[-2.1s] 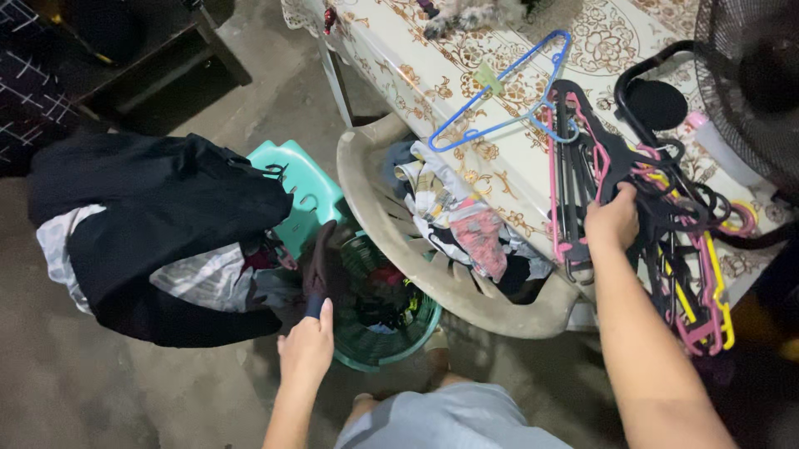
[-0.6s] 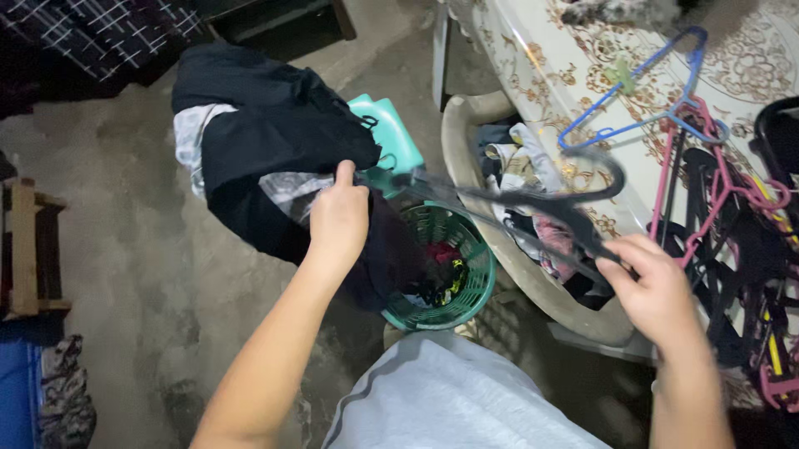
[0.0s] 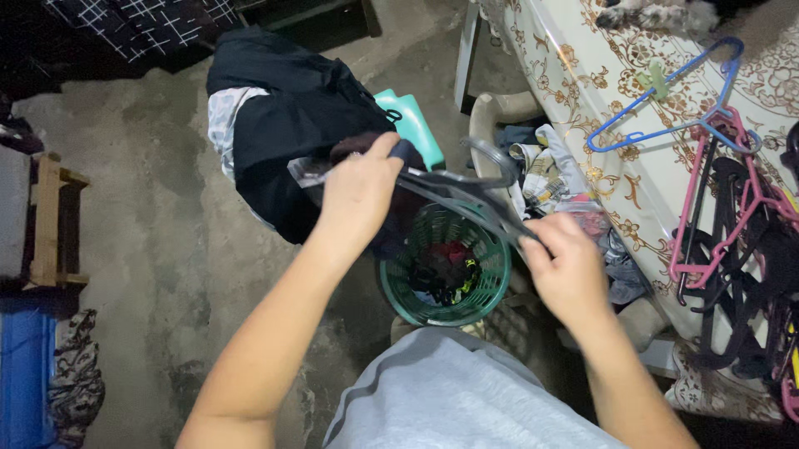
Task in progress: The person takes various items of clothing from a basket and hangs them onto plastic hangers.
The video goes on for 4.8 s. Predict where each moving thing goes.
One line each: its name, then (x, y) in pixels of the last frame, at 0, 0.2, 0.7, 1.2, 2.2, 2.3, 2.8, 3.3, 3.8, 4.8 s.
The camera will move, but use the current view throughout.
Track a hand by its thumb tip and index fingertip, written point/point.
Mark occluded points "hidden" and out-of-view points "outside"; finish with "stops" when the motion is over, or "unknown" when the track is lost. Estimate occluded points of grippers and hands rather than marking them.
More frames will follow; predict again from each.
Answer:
dark brown underwear with navy waistband: (390, 200) (396, 199) (373, 186) (414, 236) (431, 164) (439, 160) (438, 186) (441, 217) (453, 200) (441, 167)
black plastic hanger: (462, 193) (477, 183) (500, 169) (588, 64) (417, 107) (413, 113) (417, 122) (446, 152) (500, 160) (437, 99)
left hand: (389, 174)/(392, 170) (386, 162)/(399, 152) (415, 154)/(426, 137) (470, 136)/(451, 131) (333, 117)/(329, 106) (340, 122)/(334, 117) (356, 126)/(352, 116) (346, 121)/(357, 89) (327, 189)/(332, 169) (358, 147)/(338, 148)
right hand: (528, 240)/(532, 225) (544, 228)/(548, 213) (570, 221)/(569, 204) (411, 232)/(419, 204) (570, 93)/(567, 89) (568, 98)/(568, 93) (484, 143)/(484, 79) (465, 124)/(457, 124) (486, 128)/(480, 124) (583, 169)/(567, 148)

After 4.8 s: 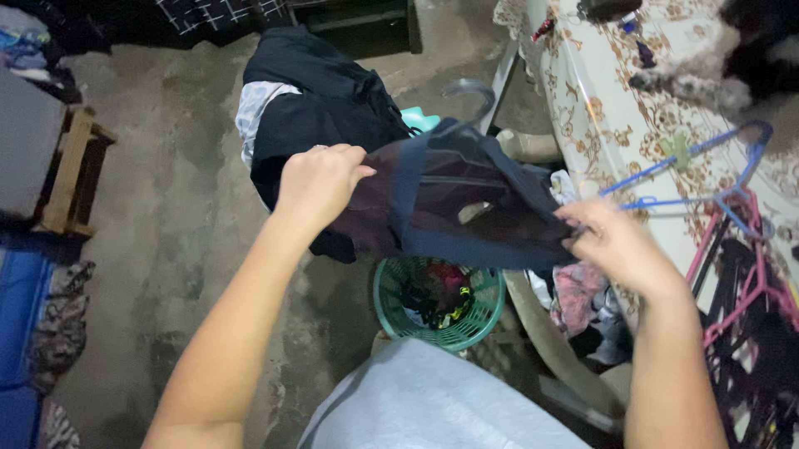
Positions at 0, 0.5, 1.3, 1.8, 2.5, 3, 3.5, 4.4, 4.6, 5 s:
dark brown underwear with navy waistband: (449, 206) (290, 157) (274, 111) (313, 125) stops
black plastic hanger: (456, 143) (333, 169) (337, 126) (334, 110) stops
green underwear with black waistband: hidden hidden hidden hidden (412, 315) (410, 303) (420, 306) (450, 288) (455, 278) (485, 238)
pink plastic hanger: (743, 274) (743, 274) (743, 274) (743, 274) (743, 274) (743, 274) (743, 274) (764, 303) (769, 331) (648, 246)
left hand: (371, 173)/(352, 170) (249, 191)/(246, 184) (293, 152)/(283, 128) (304, 223)/(303, 212) (386, 337)/(390, 322) (383, 335)/(385, 322) (421, 339)/(413, 329) (436, 271)/(424, 269) (439, 255)/(429, 258) (490, 252)/(482, 246)
right hand: (587, 236)/(575, 212) (420, 198)/(426, 187) (367, 190)/(366, 191) (417, 345)/(417, 346) (409, 327)/(415, 315) (422, 323)/(425, 316) (445, 319)/(438, 312) (746, 324)/(749, 323) (738, 353)/(740, 352) (574, 316)/(586, 314)

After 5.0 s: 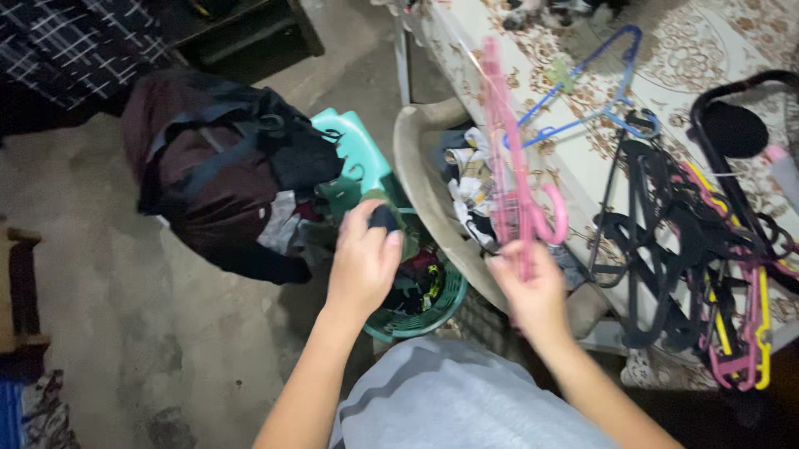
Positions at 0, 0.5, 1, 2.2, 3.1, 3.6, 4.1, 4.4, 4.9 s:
green underwear with black waistband: (385, 222) (346, 273) (388, 237) (293, 252) (276, 281) (282, 284) (289, 238) (282, 233) (311, 242)
pink plastic hanger: (514, 181) (375, 159) (516, 144) (387, 234) (348, 213) (268, 224) (266, 217) (238, 203) (236, 209)
left hand: (393, 234)/(386, 230) (334, 253)/(348, 237) (290, 271)/(303, 255) (281, 208)/(290, 191) (288, 233)/(286, 216) (214, 243)/(208, 228) (220, 232)/(215, 221) (212, 220)/(204, 206) (198, 233)/(187, 222)
right hand: (498, 263)/(508, 258) (373, 227)/(379, 205) (481, 186)/(487, 182) (460, 249)/(454, 232) (342, 252)/(346, 220) (371, 229)/(366, 222) (454, 168)/(443, 157) (412, 210)/(401, 165) (460, 127)/(454, 123)

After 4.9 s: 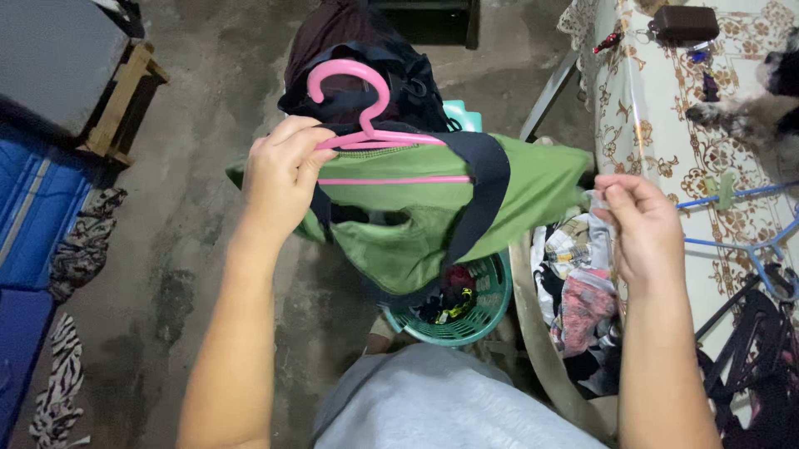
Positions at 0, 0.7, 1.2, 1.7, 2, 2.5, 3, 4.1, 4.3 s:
green underwear with black waistband: (418, 212) (346, 178) (231, 121) (276, 60) (328, 96) (353, 110) stops
pink plastic hanger: (381, 150) (351, 145) (299, 116) (362, 62) (385, 108) (394, 102) stops
crimson underwear with dark waistband: (457, 279) (457, 279) (457, 279) (457, 279) (457, 279) (457, 279) (457, 279) (434, 270) (433, 288)
black garment with yellow print: (458, 303) (458, 303) (458, 303) (458, 303) (458, 303) (458, 303) (451, 302) (433, 310) (430, 310)
left hand: (335, 152)/(331, 137) (261, 144)/(277, 122) (167, 126)/(169, 116) (173, 69)/(168, 59) (306, 151)/(301, 127) (319, 200)/(315, 189) (383, 308)/(389, 298) (392, 287)/(405, 264) (397, 280)/(415, 268)
right hand: (611, 181)/(606, 174) (487, 166)/(490, 152) (403, 140)/(406, 125) (399, 131)/(399, 126) (411, 177)/(409, 177) (458, 298)/(458, 298) (450, 309)/(468, 295) (451, 297)/(442, 289) (473, 300)/(461, 288)

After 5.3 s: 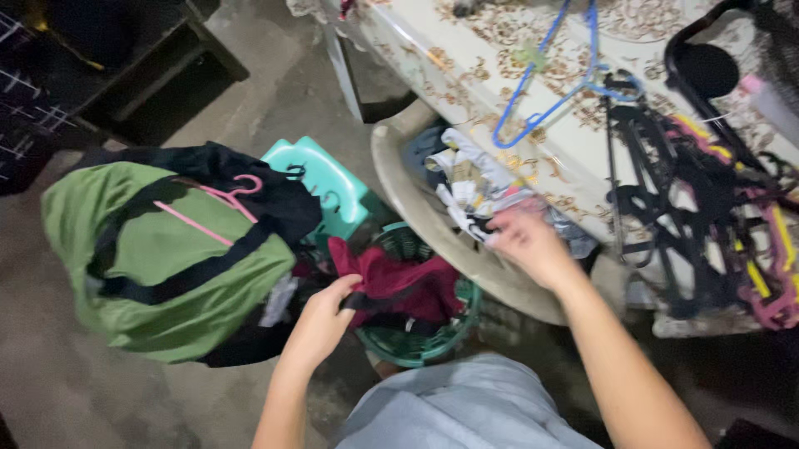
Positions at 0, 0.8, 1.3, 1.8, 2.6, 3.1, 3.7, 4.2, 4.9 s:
crimson underwear with dark waistband: (399, 287) (395, 312) (338, 308) (346, 330) (326, 315) (316, 290) (298, 317) (223, 299) (275, 327)
black plastic hanger: (668, 212) (674, 207) (641, 231) (419, 319) (366, 293) (271, 313) (206, 366) (218, 292) (173, 377)
left hand: (352, 307)/(356, 277) (379, 280)/(368, 276) (342, 253)/(337, 262) (358, 288)/(347, 275) (293, 299)/(272, 311) (236, 331)/(221, 322) (99, 400)/(81, 380) (78, 419)/(83, 392) (142, 371)/(145, 358)
right hand: (501, 241)/(505, 222) (683, 216)/(693, 202) (696, 257)/(687, 235) (462, 256)/(447, 243) (376, 271)/(359, 249) (470, 191)/(433, 186) (401, 214)/(397, 191) (358, 235)/(356, 217) (369, 236)/(360, 219)

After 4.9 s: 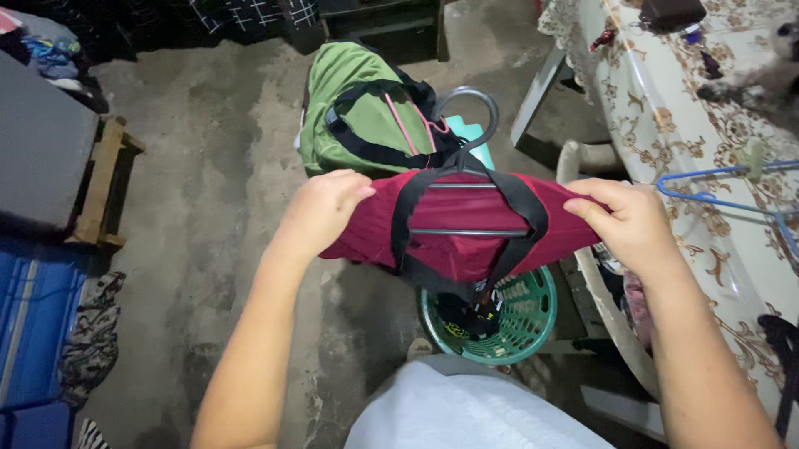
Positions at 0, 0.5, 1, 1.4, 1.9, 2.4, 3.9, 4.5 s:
crimson underwear with dark waistband: (456, 224) (534, 223) (542, 218) (495, 222) (320, 97) (372, 127) hidden hidden
black plastic hanger: (464, 187) (526, 181) (538, 176) (503, 174) (346, 63) (399, 120) hidden hidden
left hand: (370, 189)/(370, 184) (442, 170)/(437, 163) (453, 163)/(443, 151) (340, 193)/(336, 167) (251, 262)/(254, 257) (344, 296)/(346, 292) (429, 310)/(430, 302) (435, 325)/(434, 310)
right hand: (569, 206)/(568, 190) (640, 190)/(641, 179) (634, 206)/(637, 162) (591, 191)/(593, 184) (437, 147)/(434, 144) (448, 201)/(446, 206) (454, 321)/(455, 312) (470, 324)/(472, 316)

